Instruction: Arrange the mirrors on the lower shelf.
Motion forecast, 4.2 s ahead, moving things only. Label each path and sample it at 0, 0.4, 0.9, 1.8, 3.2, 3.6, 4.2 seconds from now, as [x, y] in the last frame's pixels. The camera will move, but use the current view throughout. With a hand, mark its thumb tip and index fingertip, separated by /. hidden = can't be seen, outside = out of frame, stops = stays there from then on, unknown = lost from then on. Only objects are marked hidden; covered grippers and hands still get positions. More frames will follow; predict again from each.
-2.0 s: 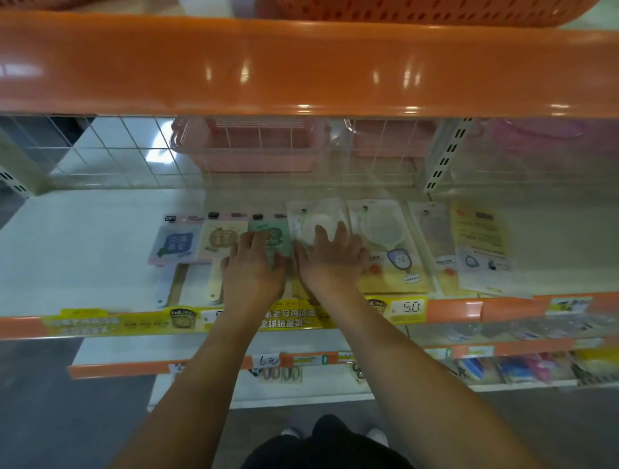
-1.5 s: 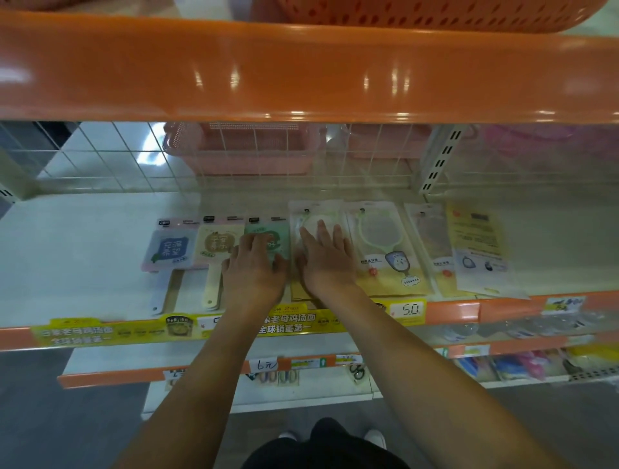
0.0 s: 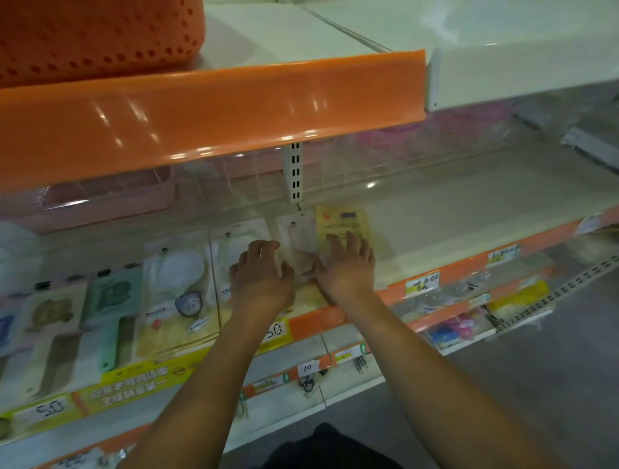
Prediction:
mirror in yellow and white packet: [345, 244] [350, 242] [350, 246] [297, 241] [276, 247] [280, 242] [274, 244]
left hand: [285, 262]/[277, 243] [293, 263]/[283, 245] [296, 262]/[286, 245] [264, 257]/[256, 245] [267, 245]/[262, 235] [268, 241]/[262, 227] [260, 240]/[260, 222]
right hand: [316, 258]/[331, 235] [318, 258]/[335, 234] [329, 265]/[336, 243] [289, 268]/[304, 239] [282, 244]/[274, 238] [292, 241]/[280, 242] [263, 284]/[291, 235]

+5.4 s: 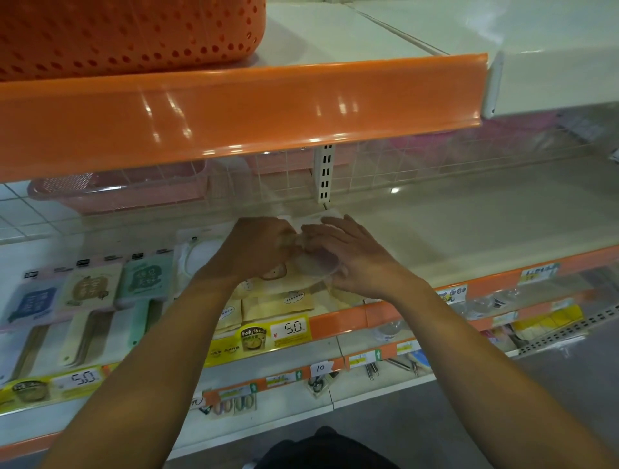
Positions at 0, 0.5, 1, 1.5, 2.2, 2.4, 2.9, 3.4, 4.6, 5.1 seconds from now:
mirror in yellow and white packet: [290, 266] [309, 253] [305, 259] [303, 262] [274, 254] [269, 265] [269, 267] [274, 266] stops
left hand: [306, 245]/[293, 236] [288, 233]/[275, 225] [283, 238]/[280, 223] [285, 240]/[279, 222] [213, 255]/[199, 238] [207, 260]/[196, 243] [209, 262]/[199, 247] [246, 259]/[237, 242] [289, 252]/[281, 238] [290, 251]/[284, 236]
right hand: [333, 271]/[308, 239] [328, 247]/[322, 216] [273, 281]/[313, 220] [279, 278]/[302, 234] [245, 258]/[264, 232] [239, 269]/[262, 241] [246, 271]/[260, 239] [268, 249]/[283, 223] [320, 262]/[335, 233] [322, 264]/[340, 237]

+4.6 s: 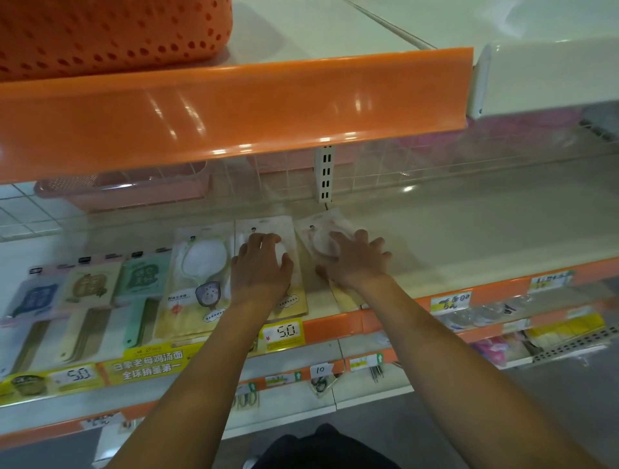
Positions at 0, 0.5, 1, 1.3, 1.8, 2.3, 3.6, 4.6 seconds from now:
mirror in yellow and white packet: [271, 267] [271, 267] [271, 267] [271, 267] [271, 267] [271, 267] [258, 271] [268, 268]
mirror in yellow and white packet: [340, 258] [341, 260] [350, 255] [324, 254] [254, 267] [216, 266] [213, 275] [213, 276]
left hand: [284, 254]/[277, 239] [286, 253]/[280, 237] [287, 253]/[279, 237] [266, 265]/[255, 251] [161, 299]/[155, 280] [115, 305]/[108, 289] [195, 280]/[192, 260] [206, 279]/[195, 259]
right hand: [317, 264]/[334, 235] [319, 266]/[340, 239] [327, 256]/[340, 236] [303, 263]/[317, 241] [204, 283]/[227, 257] [150, 276]/[183, 250] [237, 261]/[247, 237] [263, 257]/[270, 234]

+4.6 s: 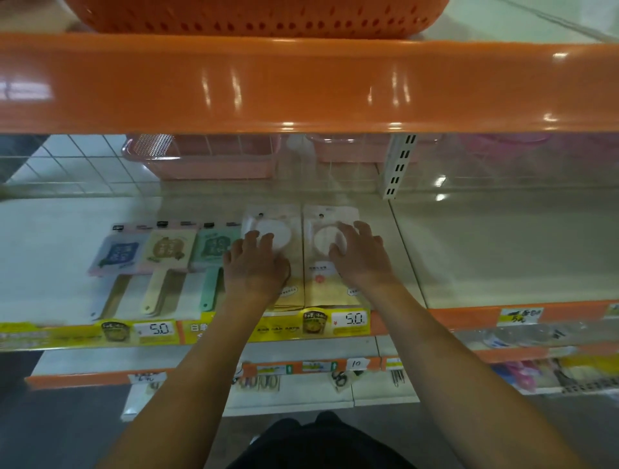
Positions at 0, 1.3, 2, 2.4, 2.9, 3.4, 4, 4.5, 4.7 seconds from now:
left hand: [280, 257]/[269, 236] [293, 261]/[286, 247] [253, 284]/[247, 272] [253, 282]/[248, 266] [285, 268]/[282, 263] [283, 272]/[280, 259] [282, 269]/[276, 252] [186, 267]/[178, 250] [163, 278]/[163, 256]
right hand: [333, 243]/[340, 222] [338, 253]/[348, 231] [271, 264]/[272, 243] [297, 253]/[297, 230] [318, 256]/[323, 235] [318, 256]/[324, 237] [317, 252]/[326, 229] [258, 258]/[262, 233] [227, 259]/[232, 237]

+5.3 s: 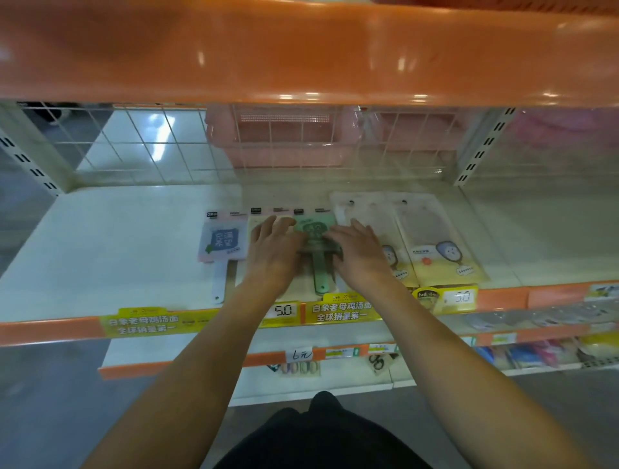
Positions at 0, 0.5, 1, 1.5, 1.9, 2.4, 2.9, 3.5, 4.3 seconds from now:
left hand: [301, 247]/[306, 230] [307, 248]/[307, 223] [239, 262]/[241, 233] [252, 254]/[256, 236] [242, 253]/[240, 221] [202, 261]/[204, 237] [200, 255]/[204, 229] [249, 242]/[251, 224] [295, 260]/[293, 246]
right hand: [335, 253]/[324, 229] [332, 248]/[323, 221] [294, 255]/[286, 228] [284, 253]/[284, 233] [287, 250]/[281, 224] [240, 258]/[232, 230] [243, 252]/[237, 223] [291, 241]/[295, 220] [336, 263]/[341, 244]

